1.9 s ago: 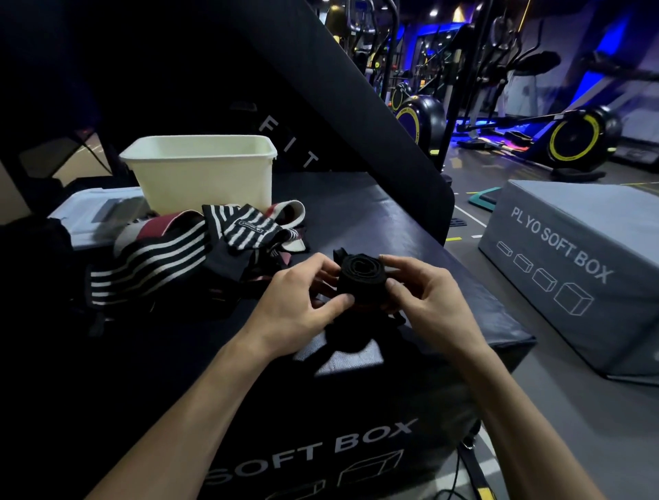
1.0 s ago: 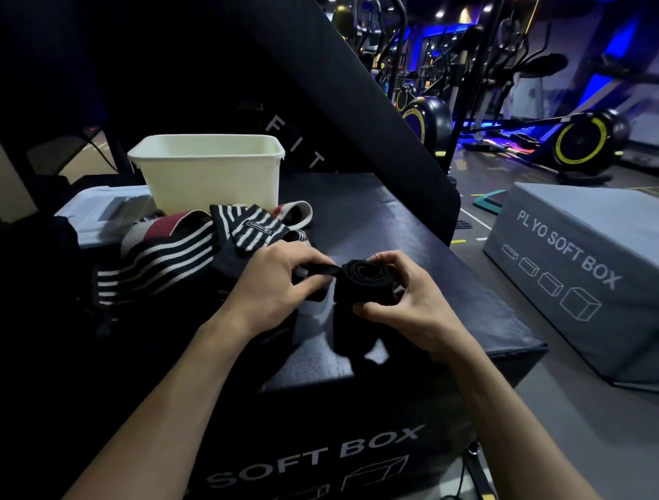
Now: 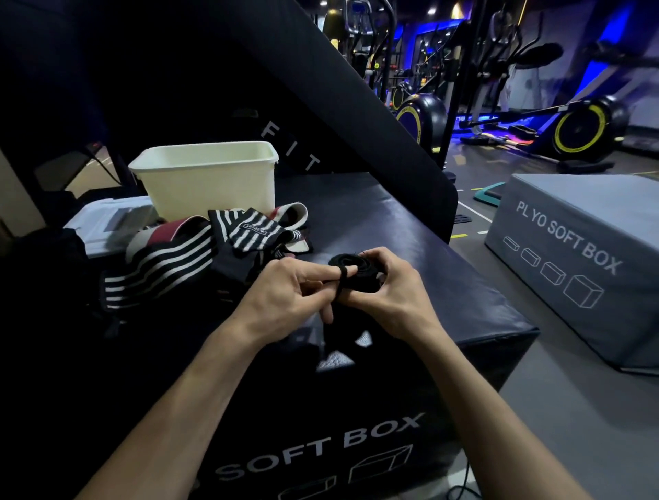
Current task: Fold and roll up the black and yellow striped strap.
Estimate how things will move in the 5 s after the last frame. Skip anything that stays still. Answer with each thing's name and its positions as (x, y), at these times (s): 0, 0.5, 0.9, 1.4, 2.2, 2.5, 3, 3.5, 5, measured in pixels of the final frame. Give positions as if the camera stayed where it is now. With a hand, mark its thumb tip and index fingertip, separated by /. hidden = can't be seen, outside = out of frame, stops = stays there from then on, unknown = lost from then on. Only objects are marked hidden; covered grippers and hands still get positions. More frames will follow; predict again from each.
black and yellow striped strap: (357, 273) (358, 273) (361, 281) (348, 277) (342, 275) (345, 279) (348, 283) (341, 277) (352, 275)
left hand: (332, 283)/(352, 263) (357, 280)/(357, 257) (363, 290)/(375, 247) (362, 287)/(358, 242) (354, 286)/(353, 259) (359, 297)/(352, 267) (362, 302)/(346, 256) (369, 296)/(337, 256) (334, 281)/(330, 278)
right hand: (333, 293)/(353, 267) (341, 288)/(358, 270) (363, 304)/(355, 263) (357, 270)/(370, 273) (367, 261)/(372, 265) (370, 260)/(370, 269) (359, 265)/(360, 271) (363, 273)/(359, 264) (341, 294)/(338, 257)

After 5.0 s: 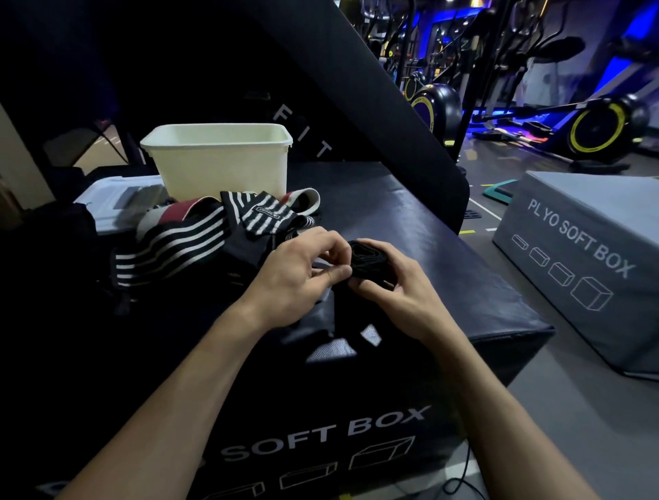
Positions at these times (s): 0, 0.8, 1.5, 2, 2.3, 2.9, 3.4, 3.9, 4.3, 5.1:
black and yellow striped strap: (368, 264) (363, 262) (356, 267) (362, 255) (369, 252) (404, 252) (436, 248) (421, 252) (425, 251) (395, 266)
left hand: (349, 269)/(346, 265) (346, 268)/(342, 267) (331, 263)/(333, 267) (316, 245)/(316, 245) (313, 250)/(315, 236) (344, 272)/(353, 253) (349, 286)/(362, 280) (383, 272)/(387, 257) (362, 268)/(367, 262) (343, 248)/(341, 256)
right hand: (355, 282)/(354, 244) (357, 281)/(358, 252) (349, 290)/(354, 252) (372, 249)/(364, 239) (394, 236)/(362, 237) (428, 229)/(384, 231) (458, 224)/(405, 225) (445, 232)/(409, 236) (440, 234)/(414, 236) (394, 272)/(399, 229)

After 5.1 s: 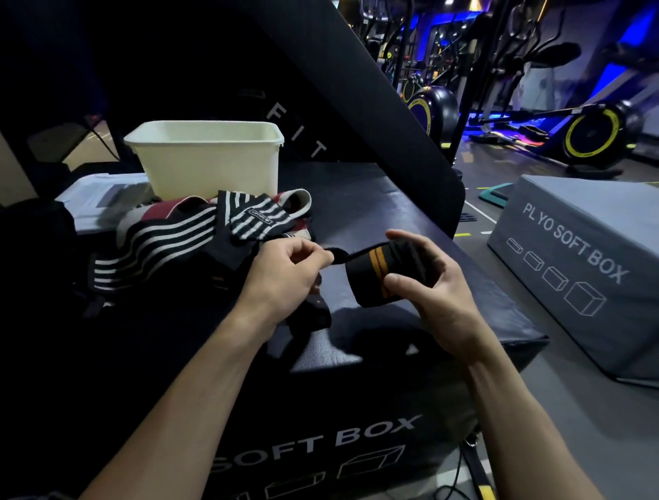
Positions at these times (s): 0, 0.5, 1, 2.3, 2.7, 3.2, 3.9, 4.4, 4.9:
black and yellow striped strap: (385, 272) (363, 279) (374, 255) (365, 261) (352, 264) (353, 285) (364, 256) (362, 258) (354, 253)
left hand: (332, 252)/(329, 261) (339, 258)/(334, 255) (322, 247)/(323, 260) (333, 253)/(319, 266) (300, 221)/(312, 239) (313, 226)/(315, 231) (334, 266)/(337, 301) (319, 247)/(320, 277) (311, 251)/(308, 264)
right hand: (384, 279)/(390, 234) (357, 296)/(359, 259) (366, 259)/(383, 233) (381, 254)/(346, 244) (366, 257)/(345, 244) (355, 283)/(342, 257) (368, 250)/(379, 232) (362, 258)/(372, 232) (361, 252)/(372, 228)

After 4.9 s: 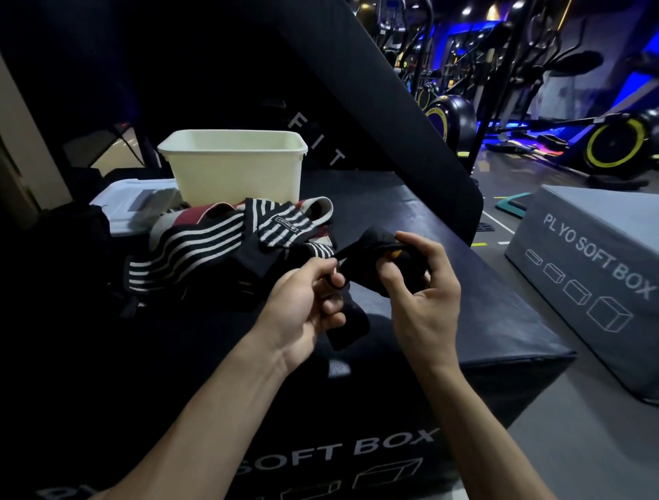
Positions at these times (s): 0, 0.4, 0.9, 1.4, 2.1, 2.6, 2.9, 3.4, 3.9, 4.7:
black and yellow striped strap: (381, 262) (379, 273) (373, 276) (382, 282) (379, 294) (396, 271) (385, 273) (376, 283) (379, 282) (385, 277)
left hand: (338, 259)/(336, 272) (342, 267)/(343, 279) (349, 257)/(351, 264) (353, 265)/(355, 265) (358, 289)/(353, 287) (353, 256)/(346, 253) (362, 265)/(357, 261) (360, 281)/(352, 279) (356, 281)/(349, 281) (382, 297)/(371, 292)
right hand: (387, 262)/(399, 238) (391, 265)/(389, 247) (390, 273)/(373, 251) (399, 275)/(375, 255) (391, 277)/(367, 270) (416, 242)/(378, 252) (390, 259)/(372, 257) (365, 279)/(373, 274) (368, 277)/(379, 262) (412, 252)/(359, 273)

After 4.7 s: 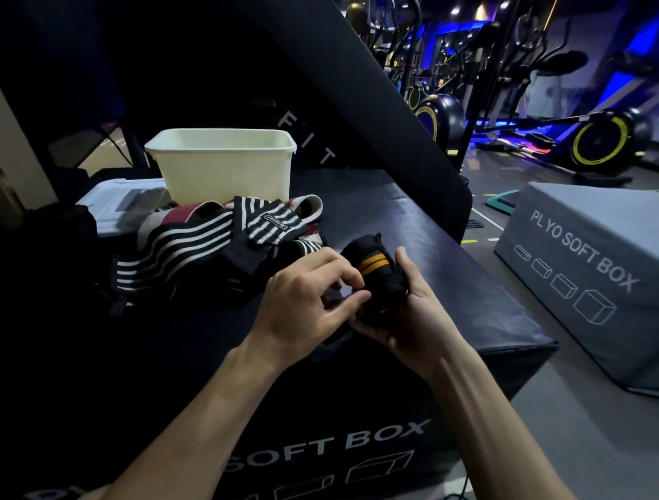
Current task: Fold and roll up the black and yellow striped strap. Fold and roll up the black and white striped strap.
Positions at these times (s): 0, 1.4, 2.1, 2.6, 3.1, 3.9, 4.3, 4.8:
black and yellow striped strap: (373, 272) (100, 223) (39, 249) (35, 262) stops
black and white striped strap: (180, 249) (180, 249) (180, 249) (201, 257) (280, 217) (368, 284) (384, 249) (382, 262)
black and white striped strap with logo: (270, 224) (270, 224) (270, 224) (270, 224) (301, 270) (339, 247) (315, 205) (307, 224)
left hand: (369, 291)/(358, 286) (77, 283)/(16, 292) outside (123, 272)/(116, 252) (219, 266)/(208, 229) (330, 248)/(341, 252) (296, 207)/(293, 198) (315, 243)/(290, 202)
right hand: (398, 247)/(347, 268) (3, 220)/(78, 201) outside/(22, 227) (180, 238)/(189, 212) (285, 194)/(260, 167) (370, 284)/(366, 270) (428, 262)/(408, 246) (398, 226)/(387, 249)

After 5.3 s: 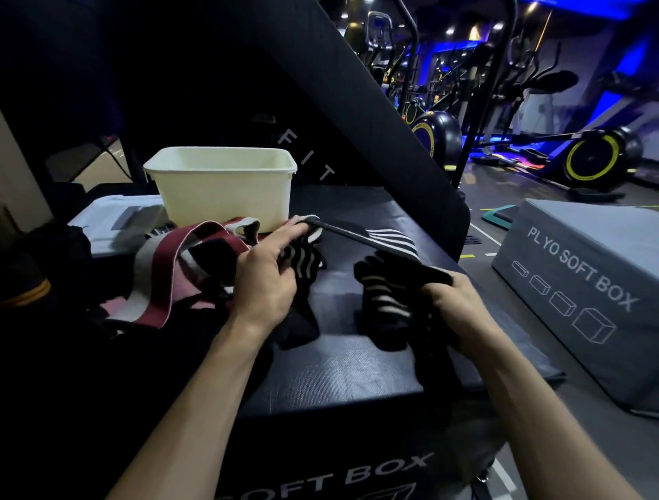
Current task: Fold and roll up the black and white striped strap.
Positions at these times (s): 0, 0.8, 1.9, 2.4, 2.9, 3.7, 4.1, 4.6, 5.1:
black and white striped strap: (396, 289) (377, 312) (417, 272) (407, 284) (372, 241) (386, 251) (378, 279) (375, 277) (383, 287)
black and white striped strap with logo: (314, 239) (290, 250) (285, 247) (274, 264) stops
left hand: (281, 271)/(303, 224) (340, 292)/(372, 234) (282, 237)/(269, 228) (380, 294)/(368, 298) (326, 222)/(334, 212) (373, 269)/(381, 267) (382, 312)/(373, 315) (386, 321)/(374, 331) (389, 328)/(374, 321)
right hand: (415, 296)/(419, 293) (368, 308)/(370, 299) (460, 284)/(437, 252) (434, 268)/(419, 234) (414, 283)/(428, 290) (393, 207)/(369, 199) (374, 239)/(363, 232) (369, 263)/(367, 253) (393, 340)/(404, 300)

